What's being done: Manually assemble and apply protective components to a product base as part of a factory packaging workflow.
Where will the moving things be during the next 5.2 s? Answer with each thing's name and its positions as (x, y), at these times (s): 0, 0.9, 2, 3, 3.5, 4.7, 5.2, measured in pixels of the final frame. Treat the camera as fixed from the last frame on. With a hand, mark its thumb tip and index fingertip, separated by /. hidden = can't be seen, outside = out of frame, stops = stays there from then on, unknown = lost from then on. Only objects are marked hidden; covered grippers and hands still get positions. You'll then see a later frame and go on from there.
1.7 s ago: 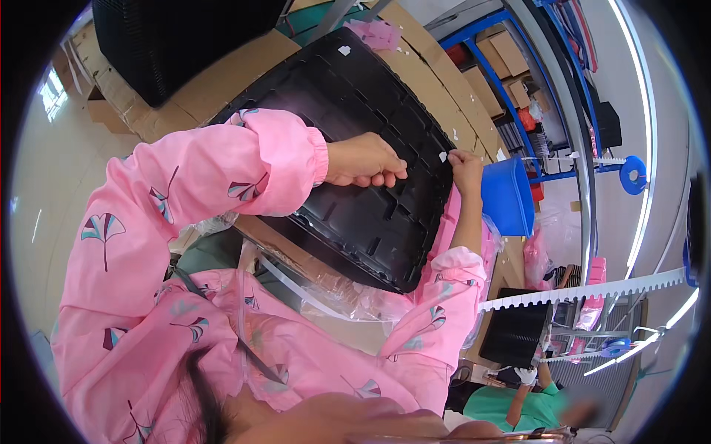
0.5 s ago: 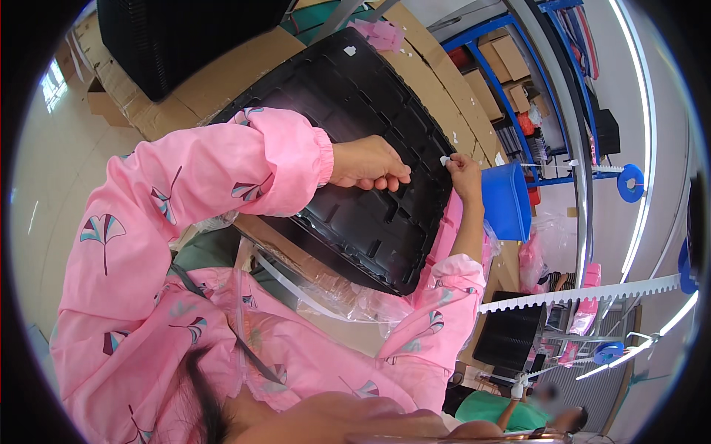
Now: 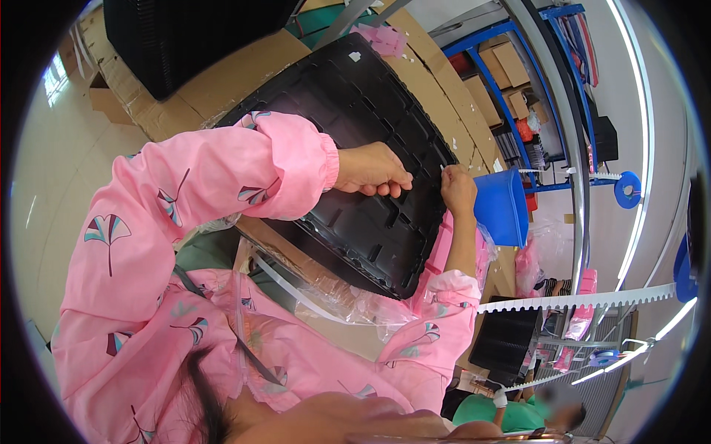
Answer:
left hand: (409, 178)/(403, 188) (414, 181)/(406, 194) (387, 128)/(383, 148) (390, 130)/(385, 150) (391, 128)/(387, 149) (475, 180)/(471, 187) (534, 180)/(532, 179)
right hand: (445, 171)/(446, 172) (443, 179)/(443, 179) (365, 55)/(367, 54) (366, 57)/(367, 57) (366, 57)/(366, 57) (454, 249)/(461, 240) (448, 299)/(457, 292)

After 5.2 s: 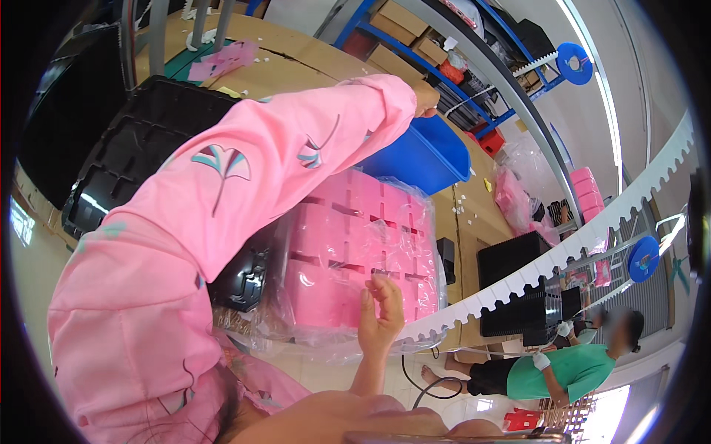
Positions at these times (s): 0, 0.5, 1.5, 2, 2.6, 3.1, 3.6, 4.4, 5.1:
pink sheet with cross cutouts: (361, 244) (361, 244) (361, 244) (361, 244) (359, 243) (355, 242) (408, 197) (188, 154) (175, 148)
left hand: (437, 99)/(436, 100) (456, 112)/(438, 120) (305, 250)/(330, 223) (298, 250)/(304, 248) (305, 253)/(307, 245) (303, 255)/(302, 244) (331, 245)/(343, 199) (141, 126)/(149, 122) (122, 133)/(130, 124)
right hand: (365, 291)/(374, 278) (401, 266)/(403, 260) (344, 244)/(343, 240) (338, 250)/(336, 241) (336, 239)/(344, 236) (367, 232)/(366, 235) (479, 203)/(469, 199) (210, 228)/(228, 170) (232, 213)/(232, 201)

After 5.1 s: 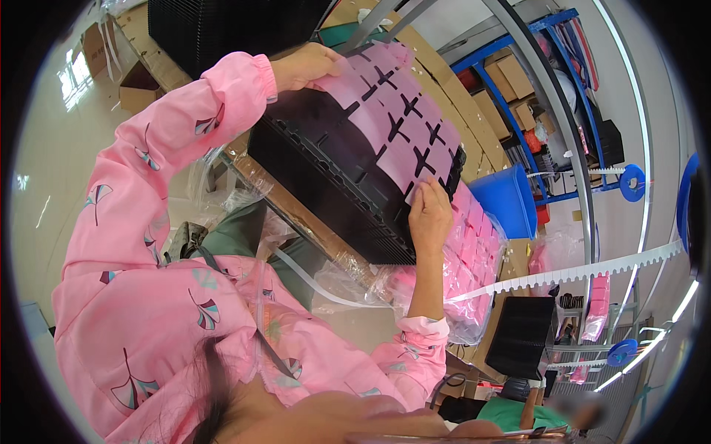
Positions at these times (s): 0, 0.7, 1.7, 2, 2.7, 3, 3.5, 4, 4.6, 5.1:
pink sheet with cross cutouts: (394, 120) (392, 123) (387, 135) (383, 133) stops
left hand: (343, 71)/(350, 69) (339, 68)/(344, 65) (326, 94)/(333, 72) (323, 95)/(329, 72) (330, 91)/(335, 65) (375, 103)/(370, 87) (385, 103)/(373, 87) (391, 101)/(386, 74) (385, 98)/(371, 76) (387, 100)/(359, 81)
right hand: (420, 191)/(424, 183) (418, 223)/(433, 191) (427, 238)/(429, 227) (425, 237)/(426, 227) (426, 226)/(437, 210) (444, 161)/(446, 159) (433, 149)/(439, 150) (430, 146)/(445, 145) (425, 147)/(439, 149) (430, 147)/(437, 163)

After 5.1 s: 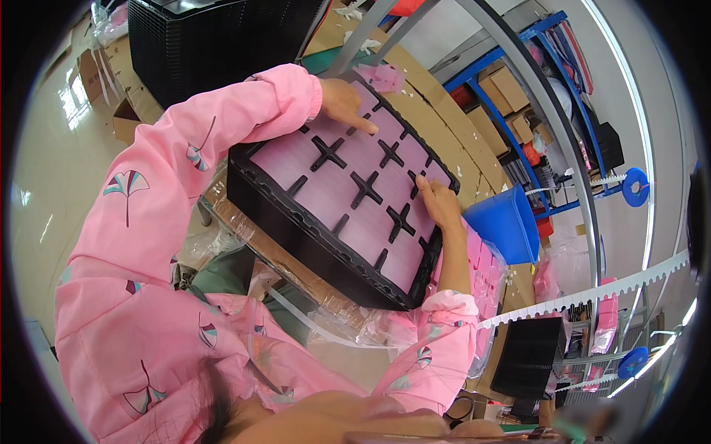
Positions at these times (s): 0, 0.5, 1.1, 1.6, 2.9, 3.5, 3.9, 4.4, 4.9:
left hand: (369, 132)/(340, 111) (372, 133)/(366, 99) (363, 132)/(354, 110) (276, 209)/(294, 153) (276, 215)/(297, 151) (251, 239)/(283, 168) (298, 186)/(317, 142) (373, 124)/(352, 118) (364, 132)/(357, 104)
right hand: (419, 178)/(428, 193) (413, 170)/(432, 167) (422, 173)/(428, 179) (381, 276)/(400, 252) (380, 282)/(403, 259) (383, 305)/(398, 277) (419, 221)/(428, 208) (430, 173)/(436, 179) (427, 177)/(436, 184)

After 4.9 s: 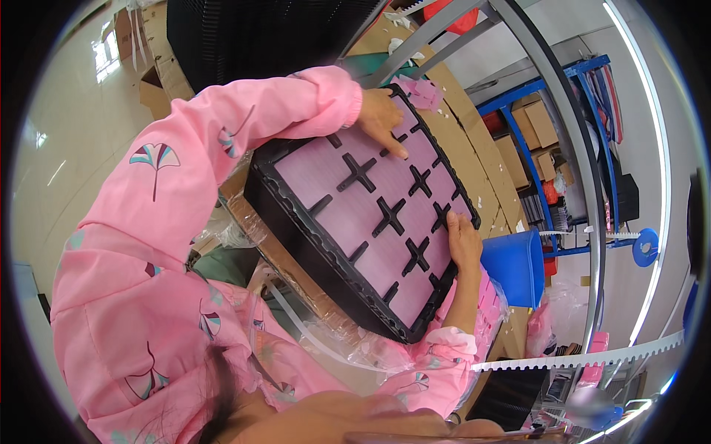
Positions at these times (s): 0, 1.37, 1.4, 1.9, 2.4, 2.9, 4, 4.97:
black molded plastic tray: (375, 198) (375, 198) (375, 198) (375, 198) (375, 198) (375, 198) (375, 198) (434, 156)
pink sheet with cross cutouts: (384, 195) (384, 195) (384, 195) (384, 195) (384, 195) (384, 195) (384, 195) (445, 144)
left hand: (398, 154)/(395, 121) (285, 238)/(314, 173) (282, 241)/(311, 174) (283, 242)/(315, 174) (248, 228)/(304, 170) (263, 238)/(313, 175) (285, 250)/(321, 193) (379, 175)/(404, 160)
right hand: (451, 212)/(457, 218) (406, 312)/(417, 293) (402, 316)/(414, 296) (394, 316)/(411, 298) (402, 333)/(407, 317) (397, 311)/(402, 297) (432, 327)/(443, 315) (515, 331)/(521, 302)

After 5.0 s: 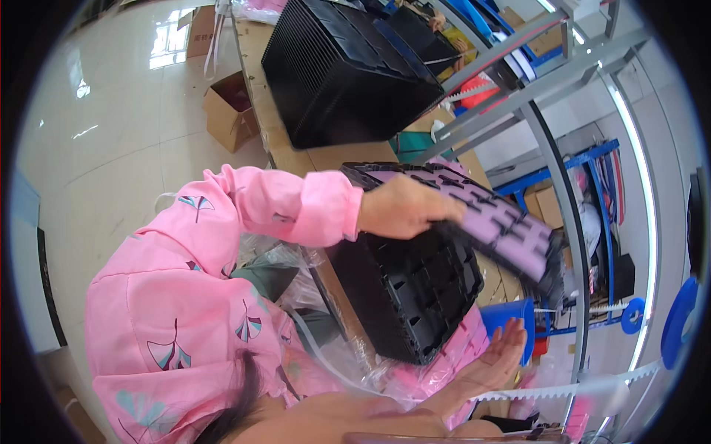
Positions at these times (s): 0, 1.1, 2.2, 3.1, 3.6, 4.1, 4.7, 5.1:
black molded plastic tray: (472, 220) (380, 40) (388, 48) (388, 48) hidden hidden hidden hidden
long white strip of adhesive tabs: (528, 393) (528, 393) (528, 393) (520, 391) (499, 374) (464, 336) (471, 334) (469, 331)
left hand: (443, 225)/(460, 218) (335, 5)/(328, 12) (376, 80)/(386, 71) (466, 327)/(478, 328) (478, 367)/(479, 353) (434, 324)/(429, 322) (440, 333)/(436, 332) (441, 330)/(437, 330)
right hand: (514, 347)/(518, 329) (431, 326)/(436, 317) (433, 346)/(442, 340) (460, 386)/(454, 386) (424, 349)/(418, 351) (380, 332)/(381, 331) (428, 333)/(441, 334) (429, 331)/(435, 332)

